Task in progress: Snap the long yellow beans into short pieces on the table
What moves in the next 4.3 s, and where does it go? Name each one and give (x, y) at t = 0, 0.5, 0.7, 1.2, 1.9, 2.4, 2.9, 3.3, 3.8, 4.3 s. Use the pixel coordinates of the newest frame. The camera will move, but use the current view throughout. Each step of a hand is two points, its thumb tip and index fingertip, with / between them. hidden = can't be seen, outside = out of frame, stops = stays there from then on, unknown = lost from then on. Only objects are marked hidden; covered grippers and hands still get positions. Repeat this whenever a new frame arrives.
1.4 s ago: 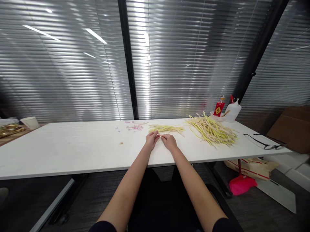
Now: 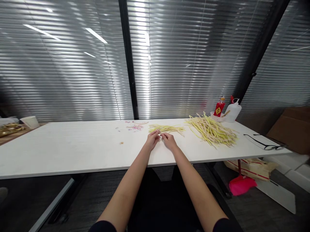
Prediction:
left hand: (159, 131)/(160, 131) (159, 131)/(159, 132) (159, 131)/(158, 132) (160, 132)/(159, 133) (160, 131)/(161, 131) (160, 132)/(161, 132) (161, 133)/(161, 134) (162, 134)/(161, 135) (158, 130)/(157, 132) (143, 128)/(149, 127)
right hand: (162, 135)/(160, 137) (161, 135)/(160, 138) (161, 135)/(160, 136) (162, 134)/(161, 134) (161, 136)/(160, 136) (161, 135)/(160, 135) (162, 135)/(160, 135) (163, 135)/(161, 136) (167, 132)/(165, 130) (168, 138)/(165, 136)

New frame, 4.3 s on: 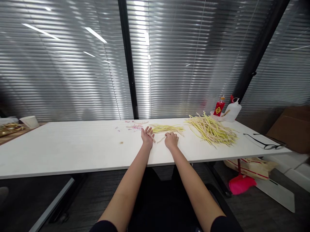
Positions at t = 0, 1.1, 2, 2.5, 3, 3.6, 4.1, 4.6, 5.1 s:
long yellow bean: (163, 138) (164, 134) (176, 127) (180, 132) (180, 133) (159, 132) stops
short pale bean piece: (152, 139) (145, 137) (146, 138) (146, 138) (147, 139) (152, 141) (157, 143) stops
left hand: (143, 127)/(149, 126) (158, 132)/(159, 134) (157, 131)/(157, 133) (158, 132)/(158, 134) (158, 132)/(159, 135) (156, 129)/(156, 130) (156, 129)/(155, 130) (161, 131)/(161, 133) (160, 131)/(160, 133)
right hand: (168, 137)/(165, 136) (170, 135)/(171, 130) (179, 128)/(179, 126) (187, 128)/(184, 131) (186, 129)/(185, 131) (163, 133)/(163, 134) (162, 134)/(162, 135) stops

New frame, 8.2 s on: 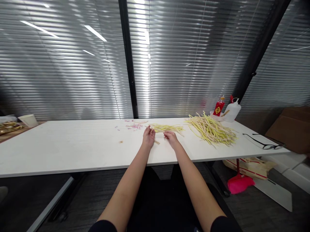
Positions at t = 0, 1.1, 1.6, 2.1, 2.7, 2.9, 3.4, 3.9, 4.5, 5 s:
left hand: (150, 127)/(149, 126) (146, 127)/(146, 128) (152, 127)/(150, 126) (159, 130)/(158, 132) (158, 129)/(157, 130) (158, 130)/(157, 130) (157, 129)/(156, 130) (162, 132)/(162, 132) stops

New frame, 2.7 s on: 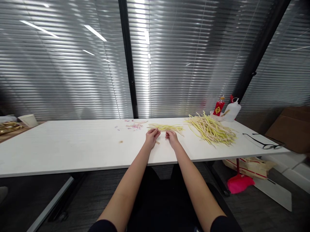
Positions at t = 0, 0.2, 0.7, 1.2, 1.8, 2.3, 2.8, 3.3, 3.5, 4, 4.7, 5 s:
left hand: (158, 129)/(157, 129) (158, 130)/(157, 130) (157, 129)/(156, 130) (162, 132)/(162, 132) (163, 133)/(162, 132) (162, 132)/(161, 132) (163, 133)/(163, 133) (162, 133)/(161, 131) (161, 131)/(161, 132) (162, 133)/(162, 131) (162, 132)/(161, 138) (164, 134)/(163, 139)
right hand: (166, 131)/(167, 134) (167, 130)/(167, 133) (163, 133)/(162, 132) (163, 133)/(162, 131) (164, 132)/(164, 133) (163, 132)/(163, 133) (164, 131)/(163, 132) (163, 132)/(163, 133) (162, 133)/(163, 134) (161, 136)/(159, 136) (162, 133)/(161, 132) (163, 133)/(161, 132)

